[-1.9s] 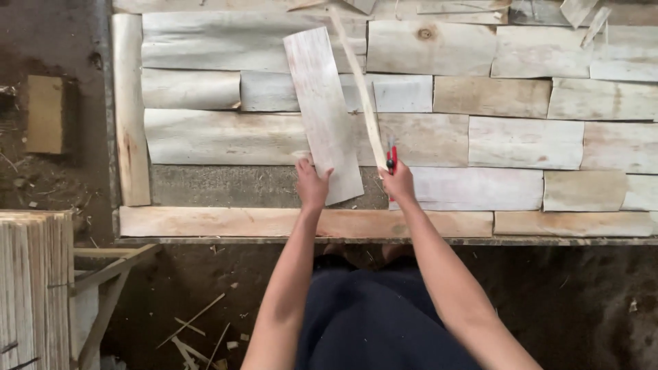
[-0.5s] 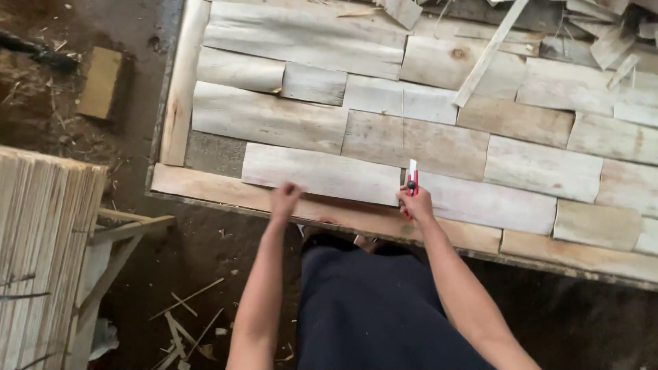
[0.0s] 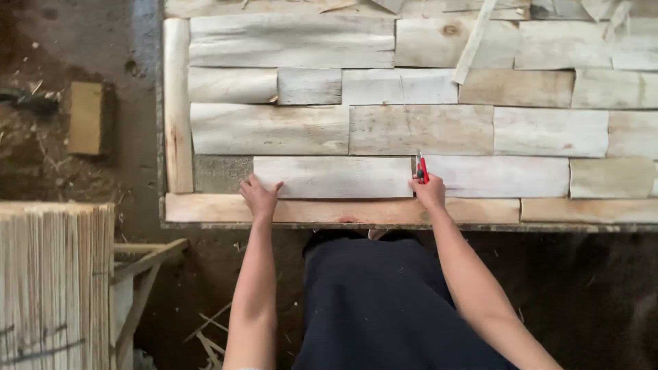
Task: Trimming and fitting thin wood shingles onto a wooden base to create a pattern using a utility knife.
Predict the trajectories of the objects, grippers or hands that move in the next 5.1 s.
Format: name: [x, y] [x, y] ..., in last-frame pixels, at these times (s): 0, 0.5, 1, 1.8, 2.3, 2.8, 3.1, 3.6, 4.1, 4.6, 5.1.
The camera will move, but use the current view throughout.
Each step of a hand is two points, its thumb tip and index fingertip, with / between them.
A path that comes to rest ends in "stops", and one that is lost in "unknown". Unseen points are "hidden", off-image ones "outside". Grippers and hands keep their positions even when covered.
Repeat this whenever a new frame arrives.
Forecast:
wide pale wood shingle: [333, 177] [336, 175] [335, 173] [334, 174] [329, 173] [326, 140] [308, 80] [361, 86] stops
red utility knife: [422, 170] [426, 170] [425, 168] [363, 159] [364, 138] [403, 103] [373, 127] [398, 107] [395, 103] [401, 82] [375, 42]
left hand: [282, 185]/[254, 176] [287, 183]/[256, 172] [313, 176]/[293, 156] [314, 178]/[291, 158] [319, 186]/[303, 164] [287, 132]/[296, 130] [281, 96]/[287, 93] [347, 91]/[338, 64] [370, 82]/[362, 47] stops
right hand: [411, 183]/[412, 179] [411, 181]/[415, 176] [410, 181]/[414, 177] [361, 174]/[367, 161] [360, 163]/[366, 157] [382, 128]/[389, 120] [355, 139]/[356, 134] [383, 121]/[387, 118] [383, 115]/[386, 111] [394, 91]/[397, 96] [372, 51]/[379, 52]

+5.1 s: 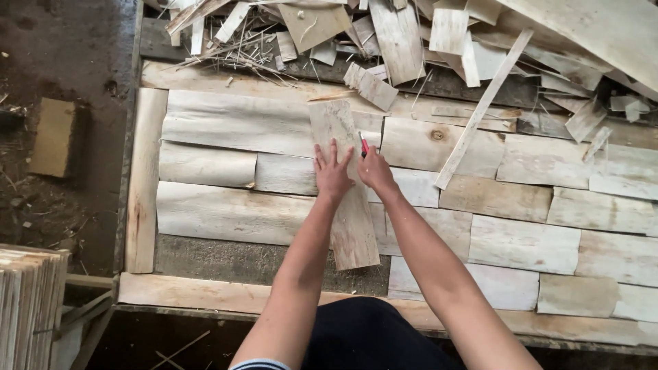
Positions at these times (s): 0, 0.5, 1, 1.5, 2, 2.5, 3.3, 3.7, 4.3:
red utility knife: [364, 147] [361, 153] [364, 180] [368, 155] [360, 142] [363, 168] [365, 184] [366, 185] [370, 195]
left hand: [355, 186]/[352, 149] [354, 184]/[353, 149] [354, 185]/[352, 150] [352, 189]/[353, 157] [352, 189]/[353, 160] [351, 189]/[352, 158] [351, 192]/[353, 166] [354, 198]/[355, 169] [357, 213]/[357, 187]
right hand: [360, 157]/[367, 156] [356, 162]/[365, 162] [361, 191]/[368, 189] [366, 165]/[372, 164] [357, 153]/[365, 151] [359, 179]/[366, 178] [362, 196]/[368, 194] [360, 199]/[369, 196] [363, 209]/[373, 206]

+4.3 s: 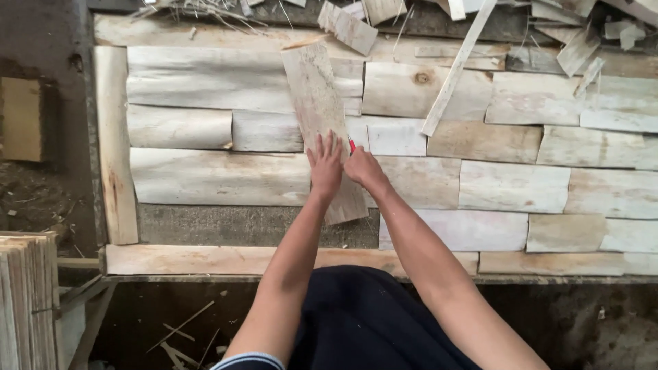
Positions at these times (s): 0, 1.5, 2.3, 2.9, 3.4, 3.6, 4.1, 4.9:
red utility knife: [353, 147] [361, 186] [366, 204] [372, 226] [378, 242] [386, 220] [382, 174] [384, 158]
left hand: [342, 168]/[340, 142] [348, 182]/[346, 154] [352, 193]/[350, 165] [353, 191]/[349, 163] stops
right hand: [346, 162]/[357, 159] [358, 201]/[365, 196] [362, 217]/[369, 212] [367, 237]/[373, 234] [373, 253]/[377, 252] [378, 226]/[383, 231] [375, 186]/[380, 186] [373, 170]/[380, 170]

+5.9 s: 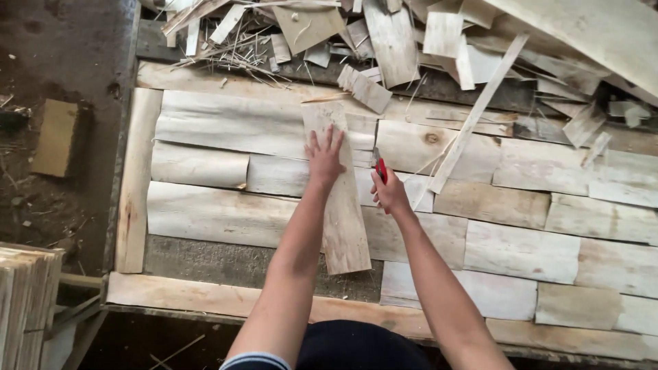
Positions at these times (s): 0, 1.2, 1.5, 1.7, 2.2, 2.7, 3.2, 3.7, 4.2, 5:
red utility knife: [380, 170] [347, 121] [350, 135] [351, 144] [353, 158] [356, 173] [357, 157] [352, 146] [353, 169] [356, 177]
left hand: [343, 171]/[343, 132] [345, 169]/[342, 134] [345, 166]/[343, 133] [342, 160]/[343, 132] [344, 169]/[342, 133] [343, 168]/[341, 131] [343, 168]/[340, 131] [342, 166]/[341, 132] [343, 168]/[340, 131] [345, 190]/[348, 164]
right hand: [372, 171]/[373, 178] [341, 130]/[351, 133] [346, 144]/[354, 147] [348, 151]/[355, 154] [349, 165]/[357, 168] [352, 182]/[359, 184] [355, 164]/[360, 170] [350, 155]/[355, 160] [350, 179]/[357, 181] [352, 187]/[360, 189]

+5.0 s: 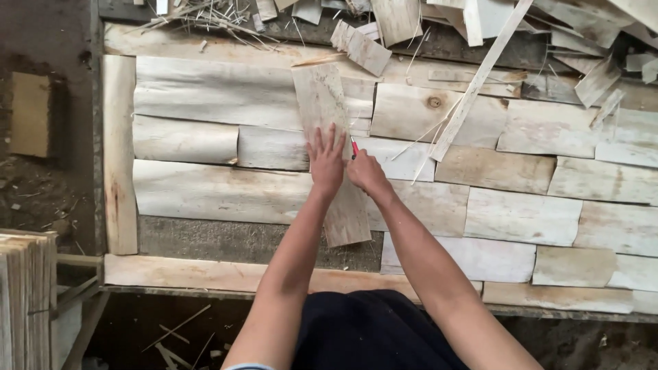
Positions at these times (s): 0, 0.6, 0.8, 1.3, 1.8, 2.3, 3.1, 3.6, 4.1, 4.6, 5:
red utility knife: [355, 149] [358, 171] [360, 171] [361, 186] [374, 145] [369, 124] [378, 80] [438, 20] [362, 93] [367, 104] [359, 159]
left hand: [343, 162]/[345, 134] [345, 167]/[344, 136] [348, 186]/[349, 155] [350, 185]/[348, 156] [351, 186]/[347, 155] [351, 184]/[349, 154] [351, 186]/[353, 156] [347, 183]/[351, 154] [350, 185]/[353, 157] [348, 183]/[348, 155] [348, 190]/[349, 157]
right hand: [351, 160]/[359, 161] [354, 181]/[361, 183] [353, 182]/[361, 184] [354, 198]/[360, 199] [360, 156]/[368, 155] [350, 139]/[361, 136] [375, 95]/[381, 86] [422, 37]/[433, 31] [356, 111]/[361, 105] [359, 120]/[369, 118] [353, 165]/[360, 169]

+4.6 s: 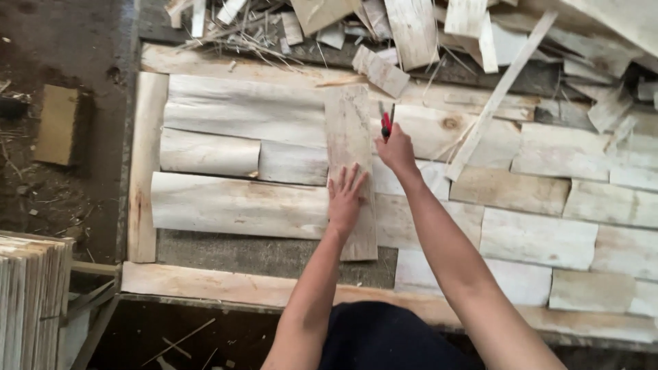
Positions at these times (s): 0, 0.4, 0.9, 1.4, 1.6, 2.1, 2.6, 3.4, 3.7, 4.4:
red utility knife: [387, 124] [378, 176] [374, 184] [375, 198] [376, 204] [376, 216] [378, 225] [379, 245] [381, 250] [382, 279]
left hand: [366, 200]/[367, 172] [365, 207]/[367, 174] [361, 205]/[367, 175] [361, 204]/[366, 173] [362, 203]/[365, 172] [363, 201]/[365, 171] [364, 214]/[367, 192] stops
right hand: [379, 139]/[387, 137] [372, 182]/[378, 186] [368, 192]/[376, 195] [367, 207]/[375, 210] [369, 213]/[376, 216] [370, 226]/[375, 228] [370, 237]/[375, 239] [373, 255]/[377, 255] [373, 263]/[377, 262] [374, 288]/[378, 287]

